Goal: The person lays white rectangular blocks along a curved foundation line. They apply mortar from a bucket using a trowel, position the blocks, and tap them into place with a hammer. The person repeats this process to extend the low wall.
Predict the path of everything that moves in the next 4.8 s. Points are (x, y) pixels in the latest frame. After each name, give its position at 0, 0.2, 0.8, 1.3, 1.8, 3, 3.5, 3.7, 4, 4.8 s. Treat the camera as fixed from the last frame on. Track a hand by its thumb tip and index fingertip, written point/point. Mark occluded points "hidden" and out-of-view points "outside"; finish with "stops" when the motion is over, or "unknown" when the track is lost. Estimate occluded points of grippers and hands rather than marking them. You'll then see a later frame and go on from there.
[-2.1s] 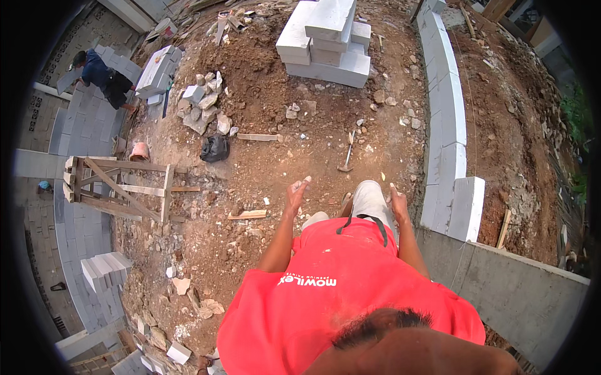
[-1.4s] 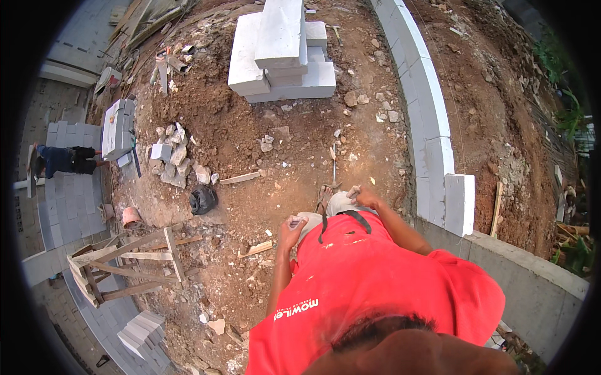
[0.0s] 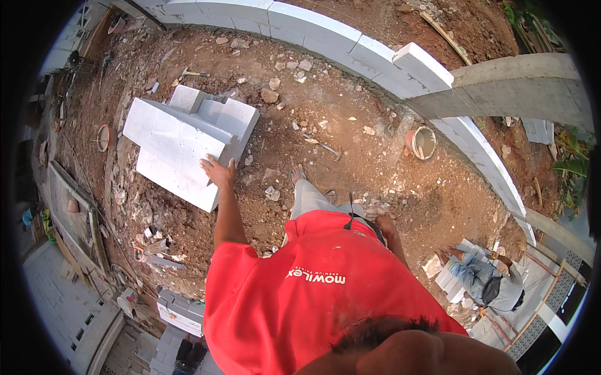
left hand: (234, 159)/(207, 154) (242, 153)/(218, 148) (287, 181)/(284, 182) (326, 139)/(322, 140) (335, 154)/(334, 157) (332, 110)/(327, 113) (412, 64)/(411, 54) (427, 67)/(433, 53) (425, 63)/(440, 52) (430, 69)/(442, 58)
right hand: (378, 221)/(373, 215) (379, 230)/(376, 226) (378, 244)/(375, 234) (350, 253)/(352, 252) (343, 254)/(342, 249) (404, 183)/(401, 180) (357, 175)/(357, 174) (343, 165)/(341, 163) (324, 147)/(321, 145) (318, 150)/(313, 155)

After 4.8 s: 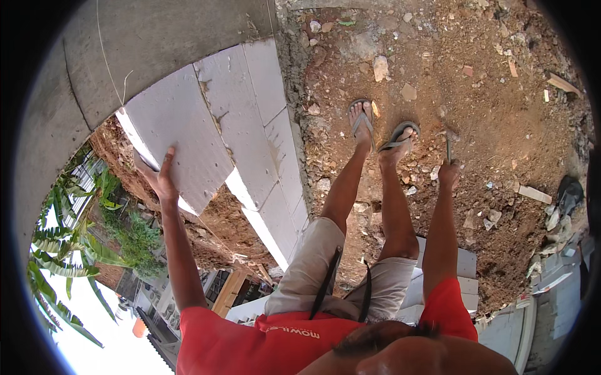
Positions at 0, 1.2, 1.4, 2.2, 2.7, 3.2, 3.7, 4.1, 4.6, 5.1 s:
claw hammer with metal handle: (449, 148) (124, 106) (149, 95) (150, 118) (166, 157) (168, 174) (90, 215) (98, 219) (155, 324) (330, 326)
left hand: (174, 141)/(140, 138) (197, 148)/(177, 133) (195, 149)/(174, 134) (195, 144)/(174, 131) (194, 139)/(177, 129) (191, 139)/(174, 128) (198, 143)/(178, 130) (205, 148)/(182, 135) (184, 131)/(164, 127) (207, 148)/(189, 136)
right hand: (445, 160)/(451, 164) (111, 124)/(113, 99) (130, 99)/(133, 78) (138, 116)/(141, 94) (166, 144)/(170, 122) (168, 149)/(170, 129) (127, 197)/(139, 195) (183, 175)/(207, 167) (280, 269)/(299, 270) (378, 285)/(381, 286)

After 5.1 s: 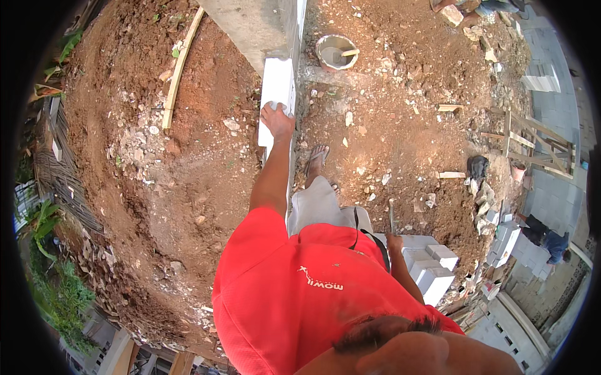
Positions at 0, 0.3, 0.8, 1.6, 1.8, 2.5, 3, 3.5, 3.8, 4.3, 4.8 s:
claw hammer with metal handle: (392, 217) (407, 206) (416, 200) (437, 231) (437, 231) (437, 231) (437, 231) hidden hidden hidden hidden
left hand: (295, 115)/(283, 105) (301, 123)/(290, 111) (295, 178)/(276, 168) (291, 202)/(279, 192) (322, 156)/(310, 154) (309, 169)/(301, 170) (321, 186)/(306, 187) (320, 157)/(318, 159) (363, 97)/(357, 98) (335, 114)/(334, 118) (355, 129)/(341, 134)
right hand: (388, 233)/(389, 239) (388, 219)/(388, 219) (396, 195)/(397, 198) (394, 225)/(395, 226) (389, 225)/(387, 223) (407, 206)/(402, 205) (416, 192)/(412, 192) (416, 197)/(412, 194) (429, 188)/(426, 187) (436, 148)/(433, 149) (440, 92)/(436, 93)

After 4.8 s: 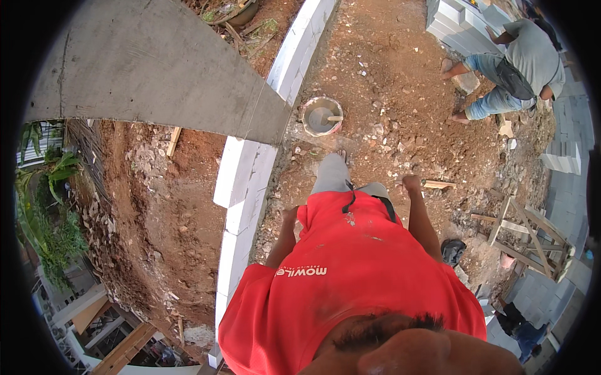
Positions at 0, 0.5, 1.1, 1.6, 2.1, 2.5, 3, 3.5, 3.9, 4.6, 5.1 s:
left hand: (281, 212)/(272, 214) (275, 132)/(270, 137) (280, 140)/(282, 146) (295, 95)/(292, 102) (298, 56)/(295, 61) (296, 77)/(295, 83) (301, 115)/(300, 121) (289, 133)/(287, 140) (282, 99)/(278, 103) (301, 148)/(293, 157) (339, 129)/(332, 130)
right hand: (381, 179)/(377, 179) (392, 156)/(387, 155) (382, 94)/(382, 98) (382, 81)/(381, 85) (397, 104)/(395, 107) (392, 92)/(392, 96) (390, 141)/(391, 143) (387, 162)/(386, 163) (382, 129)/(378, 127) (376, 115)/(380, 119) (376, 95)/(373, 96)

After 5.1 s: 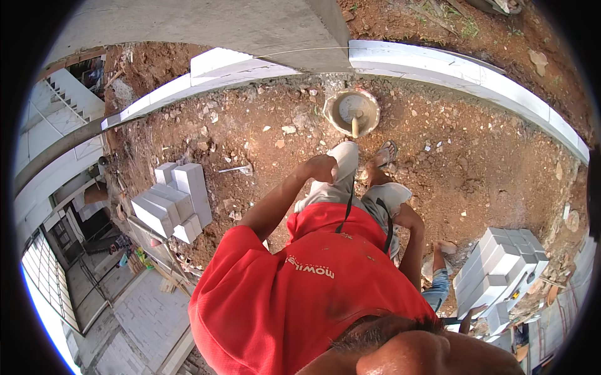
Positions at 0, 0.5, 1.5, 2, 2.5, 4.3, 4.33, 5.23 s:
wooden-handled trowel: (355, 120) (355, 120) (355, 123) (369, 117) (375, 116) (368, 122) (368, 126) (369, 117)
left hand: (330, 184)/(332, 174) (305, 160)/(307, 162) (341, 91)/(334, 96) (353, 96)/(345, 100) (353, 96)/(349, 97) (354, 95)/(351, 95) stops
right hand: (388, 220)/(391, 214) (425, 170)/(422, 173) (353, 126)/(365, 123) (376, 130)/(384, 123) (378, 122)/(384, 117) (373, 130)/(379, 128) stops

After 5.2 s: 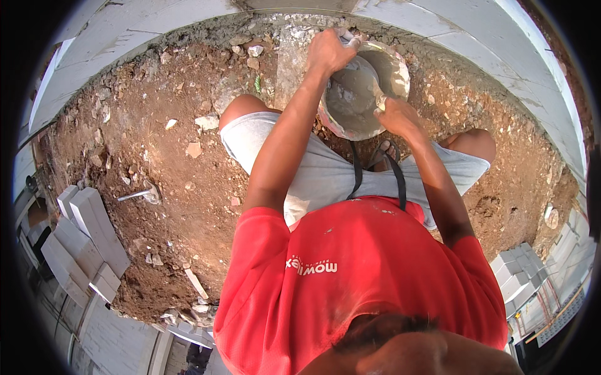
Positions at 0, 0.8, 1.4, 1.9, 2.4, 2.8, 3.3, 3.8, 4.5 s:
wooden-handled trowel: (376, 95) (356, 121) (399, 90) outside hidden (534, 25) (383, 98) (367, 116) hidden
left hand: (359, 43)/(346, 44) (354, 38)/(341, 38) (339, 31)/(329, 37) (341, 32)/(328, 37) (345, 32)/(334, 35) (346, 33)/(334, 38) (372, 39)/(358, 39) (358, 34)/(344, 36) (348, 30)/(338, 34)
right hand: (381, 114)/(386, 110) (371, 135)/(374, 143) (421, 122)/(417, 125) (501, 2)/(504, 2) (532, 51)/(537, 43) (523, 56)/(525, 51) (394, 119)/(398, 115) (392, 137)/(393, 143) (544, 66)/(544, 63)

